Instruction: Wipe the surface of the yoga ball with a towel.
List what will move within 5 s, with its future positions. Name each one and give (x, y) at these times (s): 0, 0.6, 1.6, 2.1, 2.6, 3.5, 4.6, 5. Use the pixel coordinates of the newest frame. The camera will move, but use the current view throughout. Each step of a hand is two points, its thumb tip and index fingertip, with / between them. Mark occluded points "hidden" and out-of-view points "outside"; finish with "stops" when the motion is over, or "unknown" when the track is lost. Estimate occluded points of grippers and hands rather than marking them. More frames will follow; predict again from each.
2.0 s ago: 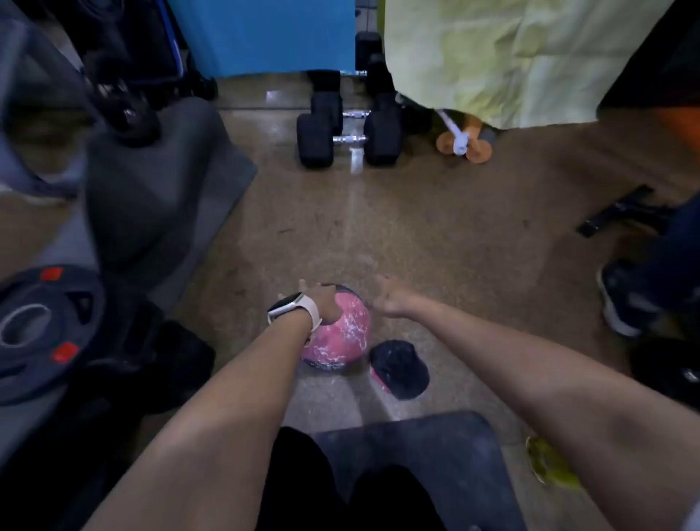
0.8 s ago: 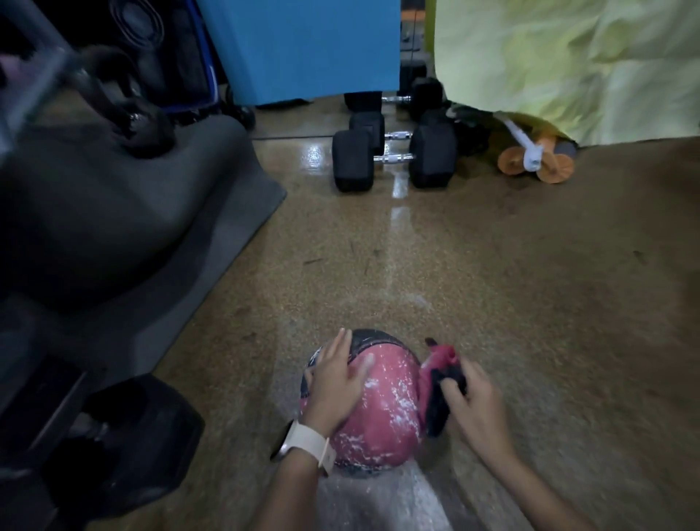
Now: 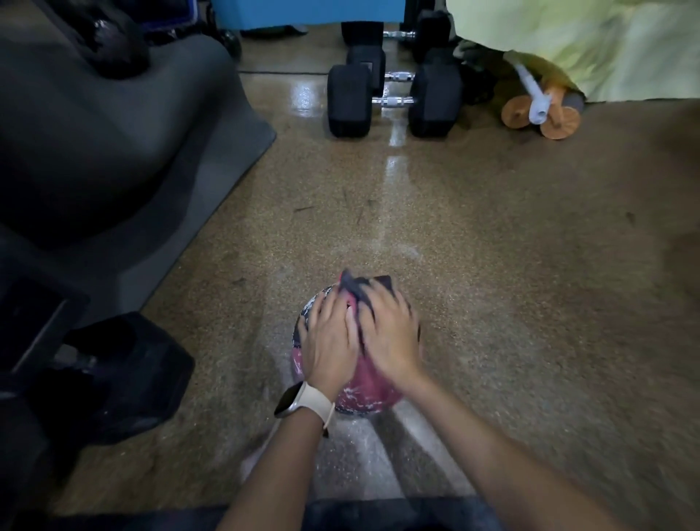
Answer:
pink and black exercise ball: (354, 351) (361, 354) (363, 360) (367, 365) (378, 368) (376, 371) (378, 373) (381, 378)
dark grey and pink towel: (372, 304) (378, 291) (382, 335) (380, 309) (381, 302) (396, 331) (405, 309) (406, 313)
left hand: (348, 309)/(346, 286) (368, 313)/(362, 291) (360, 308)/(365, 288) (367, 315)/(368, 299) (373, 327)/(364, 302) (364, 309)/(367, 297) (385, 317)/(380, 296) (390, 321)/(387, 302)
right hand: (362, 303)/(353, 291) (383, 280)/(373, 286) (375, 341)/(371, 317) (385, 300)/(377, 296) (385, 298)/(380, 292) (384, 343)/(380, 317) (406, 305)/(394, 302) (409, 311)/(394, 312)

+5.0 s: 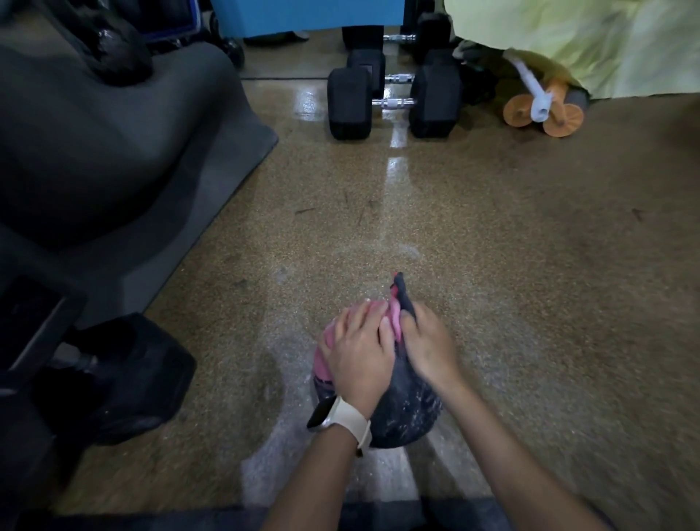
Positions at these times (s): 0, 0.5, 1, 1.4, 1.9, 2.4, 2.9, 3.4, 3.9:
dark grey and pink towel: (402, 310) (402, 340) (405, 336) (402, 330) (397, 308) (401, 303) (406, 327) (400, 359) (397, 337)
left hand: (386, 318)/(385, 300) (372, 303)/(376, 290) (380, 310)/(383, 298) (381, 304)/(384, 298) (376, 307)/(380, 299) (374, 319)/(373, 300) (386, 309)/(382, 299) (370, 302)/(371, 298) (373, 306)/(374, 300)
right hand: (406, 309)/(392, 310) (393, 347)/(386, 317) (400, 339)/(392, 314) (397, 334)/(389, 313) (400, 301)/(391, 310) (408, 299)/(399, 305) (398, 339)/(395, 316) (385, 364)/(384, 333) (400, 314)/(391, 313)

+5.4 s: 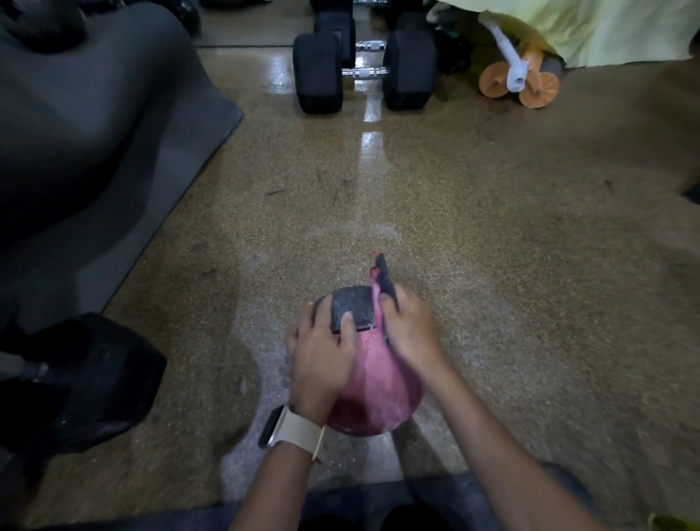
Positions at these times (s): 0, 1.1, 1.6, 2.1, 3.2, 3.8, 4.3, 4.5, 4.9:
pink and black exercise ball: (357, 361) (360, 366) (365, 371) (363, 375) (358, 369) (363, 367) (367, 362) (364, 366) (361, 362)
dark grey and pink towel: (384, 293) (373, 320) (405, 303) (387, 302) (376, 312) (375, 292) (383, 334) (375, 296) (367, 302)
left hand: (350, 311)/(335, 299) (350, 308)/(348, 294) (353, 320)/(350, 299) (370, 306)/(362, 292) (344, 304)/(342, 295) (355, 301)/(351, 288) (354, 292)/(355, 285) (351, 299)/(354, 293) (342, 295)/(342, 286)
right hand: (386, 291)/(379, 296) (377, 312)/(377, 299) (405, 291)/(396, 310) (384, 307)/(376, 302) (382, 321)/(374, 314) (380, 298)/(374, 296) (372, 356)/(371, 323) (384, 291)/(378, 291) (372, 303)/(372, 288)

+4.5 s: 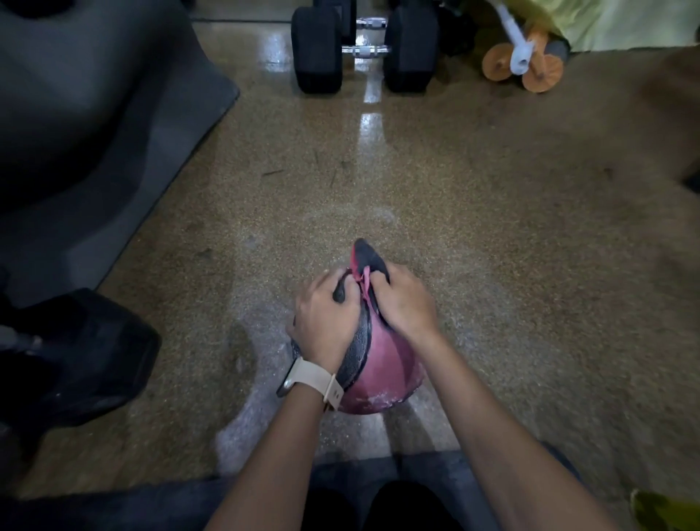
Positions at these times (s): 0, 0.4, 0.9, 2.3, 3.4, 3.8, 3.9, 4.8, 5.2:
dark grey and pink towel: (371, 274) (363, 280) (375, 261) (387, 300) (375, 284) (376, 293) (380, 275) (382, 290) (399, 274)
left hand: (347, 276)/(350, 271) (338, 273)/(338, 265) (332, 278)/(330, 268) (356, 271)/(342, 265) (357, 288)/(357, 282) (350, 283)/(348, 274) (351, 280)/(346, 273) (348, 277)/(347, 276) (354, 295)/(347, 280)
right hand: (380, 268)/(374, 270) (368, 280)/(368, 267) (378, 263)/(374, 276) (371, 315)/(373, 289) (383, 283)/(376, 278) (376, 283)/(373, 277) (380, 274)/(377, 275) (372, 311)/(370, 296) (401, 278)/(393, 277)

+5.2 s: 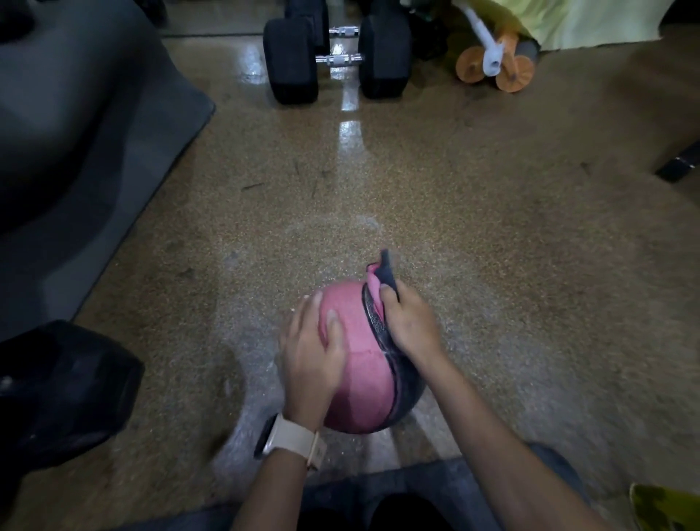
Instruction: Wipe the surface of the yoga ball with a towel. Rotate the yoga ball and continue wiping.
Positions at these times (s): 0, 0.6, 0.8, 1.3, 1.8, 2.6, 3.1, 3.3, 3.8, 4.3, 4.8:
pink and black exercise ball: (354, 357) (355, 357) (350, 359) (352, 359) (365, 373) (352, 363) (348, 363) stops
dark grey and pink towel: (384, 285) (369, 340) (346, 285) (366, 290) (405, 304) (363, 290) (354, 293) (360, 323) (357, 293) (353, 285) (361, 323)
left hand: (338, 311)/(331, 294) (332, 298)/(337, 288) (326, 297)/(329, 289) (318, 305)/(320, 290) (303, 322)/(336, 337) (340, 310)/(328, 293) (336, 298)/(337, 286) (326, 306)/(328, 291) (335, 302)/(339, 290) (331, 300)/(337, 292) (324, 299)/(330, 288)
right hand: (385, 289)/(378, 288) (351, 355)/(350, 318) (353, 288)/(354, 281) (367, 301)/(361, 294) (393, 296)/(375, 307) (364, 292)/(357, 289) (355, 298)/(348, 289) (348, 341)/(345, 307) (363, 292)/(358, 291) (354, 286)/(351, 283) (348, 338)/(345, 309)

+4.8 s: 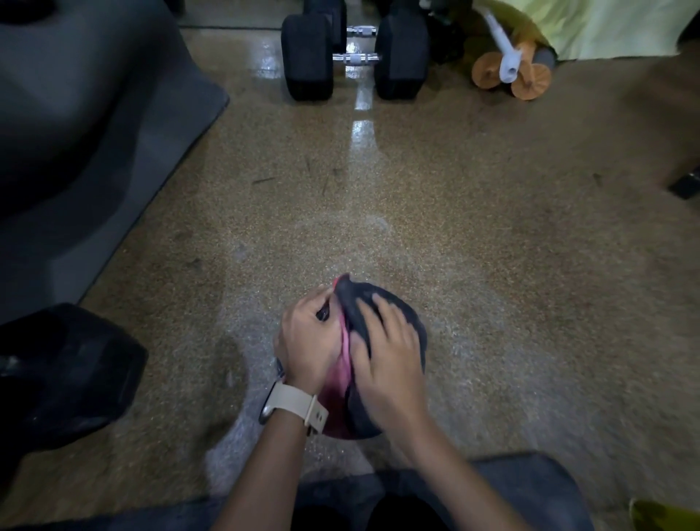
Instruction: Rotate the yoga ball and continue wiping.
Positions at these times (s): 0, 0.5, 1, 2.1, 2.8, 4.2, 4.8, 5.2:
pink and black exercise ball: (350, 362) (352, 366) (343, 371) (355, 378) (335, 349) (337, 356) stops
dark grey and pink towel: (372, 323) (378, 334) (371, 303) (396, 309) (396, 295) (372, 328) (367, 334) (355, 308)
left hand: (335, 296)/(340, 286) (333, 306)/(338, 295) (339, 315)/(341, 296) (291, 337)/(318, 343) (341, 290)/(331, 274) (337, 298)/(335, 283) (334, 300)/(333, 283) (326, 303)/(329, 287)
right hand: (358, 336)/(356, 308) (369, 357)/(365, 323) (374, 303)/(364, 300) (382, 299)/(367, 313) (387, 288)/(374, 283) (369, 313)/(364, 287) (367, 303)/(362, 294) (350, 295)/(344, 296)

